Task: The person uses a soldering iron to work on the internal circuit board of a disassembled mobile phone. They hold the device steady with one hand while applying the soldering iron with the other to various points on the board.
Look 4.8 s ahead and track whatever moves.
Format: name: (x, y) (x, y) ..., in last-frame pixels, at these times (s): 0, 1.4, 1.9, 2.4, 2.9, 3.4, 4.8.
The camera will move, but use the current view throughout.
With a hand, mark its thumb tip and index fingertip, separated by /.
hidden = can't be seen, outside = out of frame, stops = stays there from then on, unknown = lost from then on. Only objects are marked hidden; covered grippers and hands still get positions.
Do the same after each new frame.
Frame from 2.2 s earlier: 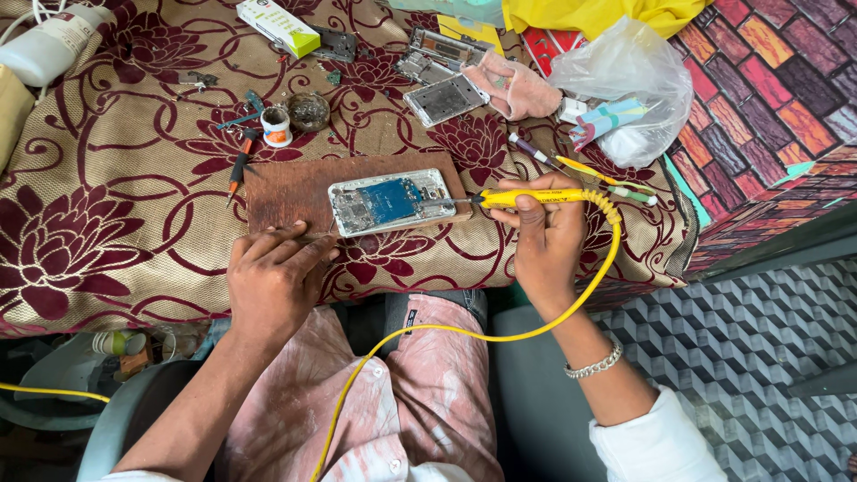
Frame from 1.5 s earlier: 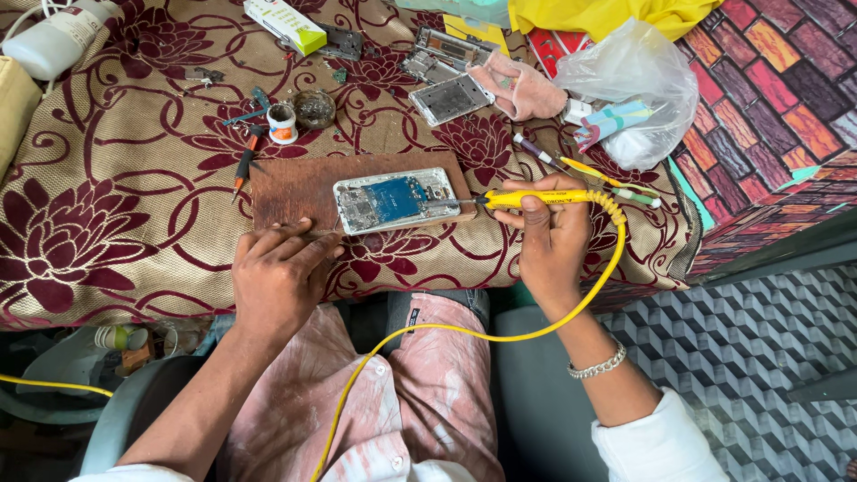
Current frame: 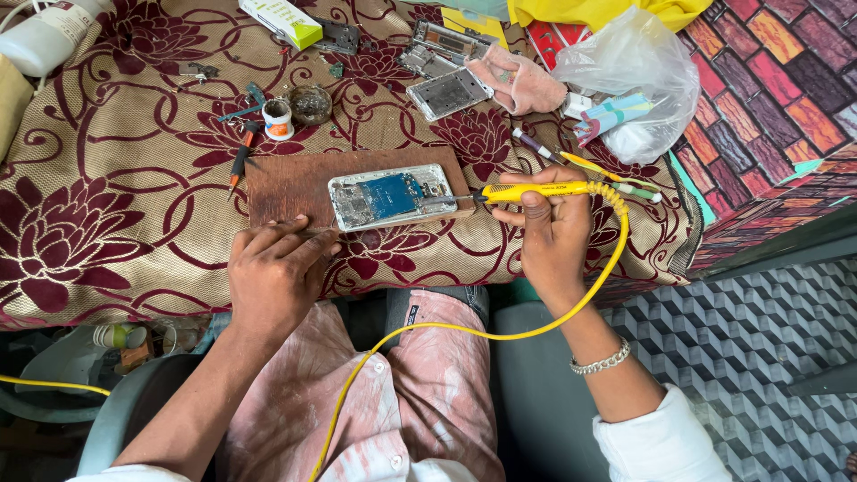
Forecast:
yellow soldering iron: (524, 193) (525, 195) (525, 195) (524, 195) (522, 196) (521, 198) (508, 212)
right hand: (529, 190)/(537, 178) (529, 190)/(537, 180) (530, 192)/(540, 180) (528, 191)/(537, 180) (525, 192)/(537, 184) (526, 194)/(537, 182) (507, 216)/(518, 200)

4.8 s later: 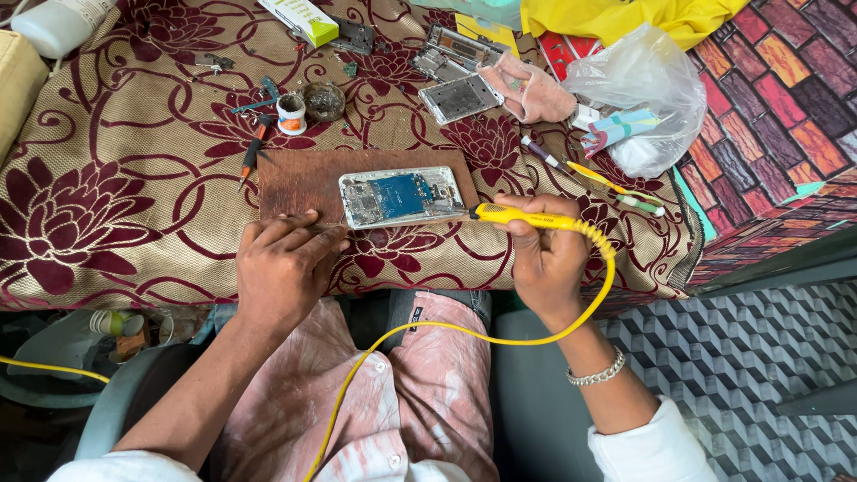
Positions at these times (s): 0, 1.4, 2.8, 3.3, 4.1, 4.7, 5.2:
right hand: (516, 222)/(527, 206) (518, 227)/(533, 211) (520, 221)/(531, 206) (520, 220)/(532, 205) (536, 210)/(546, 196) (526, 216)/(538, 200) (526, 214)/(537, 201)

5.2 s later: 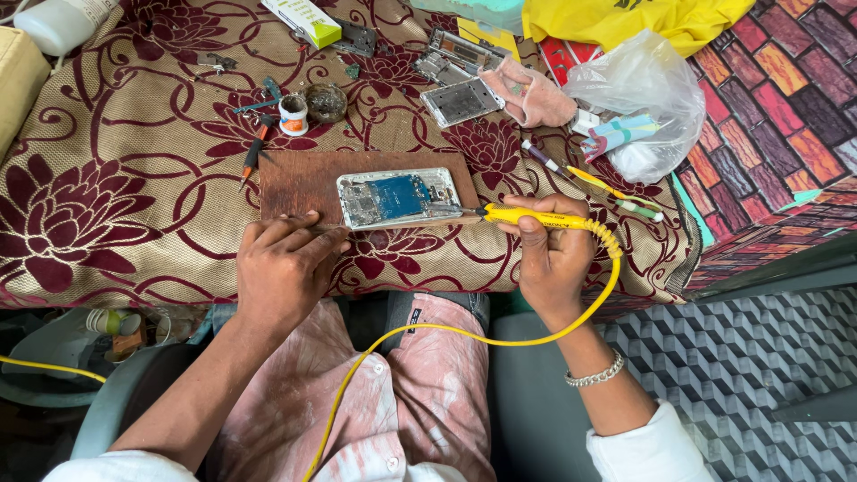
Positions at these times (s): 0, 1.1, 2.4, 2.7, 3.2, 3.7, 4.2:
yellow soldering iron: (524, 217) (522, 211) (519, 214) (503, 230) (500, 233) (514, 222) (534, 198)
right hand: (527, 217)/(538, 204) (537, 207)/(541, 198) (527, 213)/(537, 201) (504, 239)/(517, 220) (501, 243)/(512, 228) (528, 225)/(527, 213) (545, 201)/(549, 187)

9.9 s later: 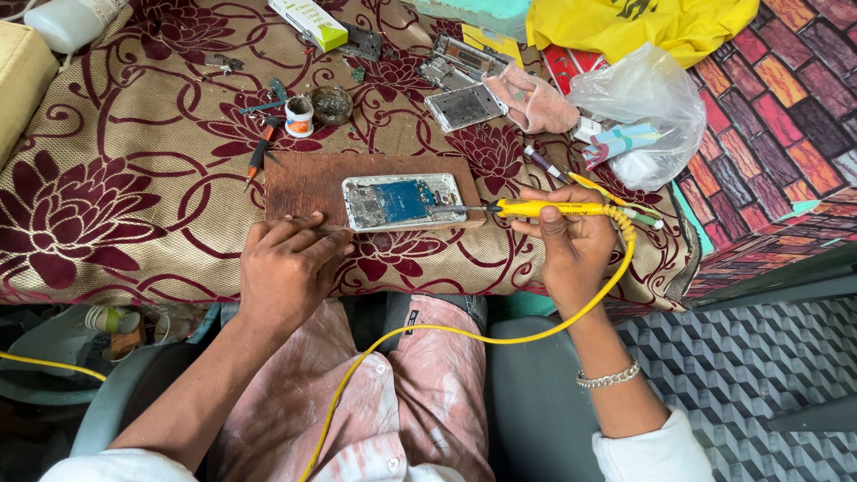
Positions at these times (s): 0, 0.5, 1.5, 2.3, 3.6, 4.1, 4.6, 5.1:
right hand: (548, 206)/(549, 196) (558, 200)/(560, 192) (551, 197)/(554, 194) (561, 191)/(561, 192) (540, 203)/(545, 195) (538, 202)/(543, 195) (539, 200)/(543, 194) (533, 208)/(539, 199)

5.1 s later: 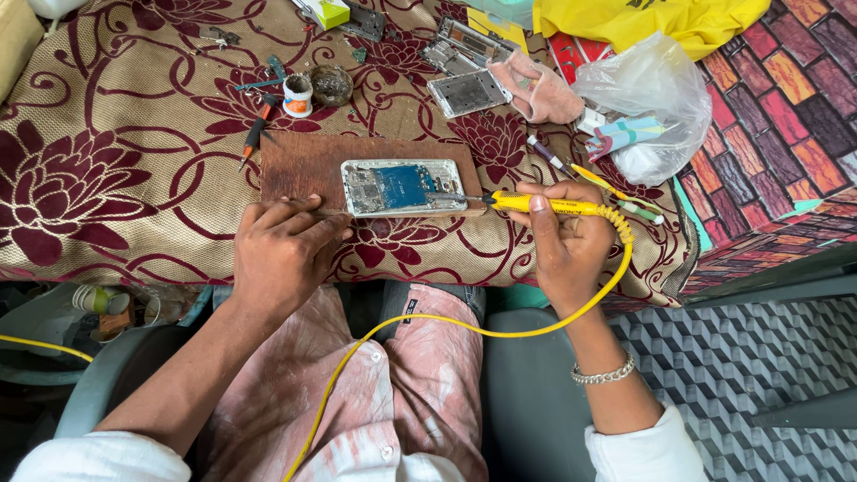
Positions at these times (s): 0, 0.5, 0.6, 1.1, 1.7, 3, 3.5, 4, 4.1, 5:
right hand: (538, 199)/(545, 190) (542, 199)/(547, 189) (554, 192)/(557, 184) (552, 189)/(555, 184) (552, 189)/(555, 185) (555, 187)/(559, 182) (564, 182)/(564, 178) (557, 185)/(561, 178) (556, 185)/(560, 180) (540, 198)/(548, 186)

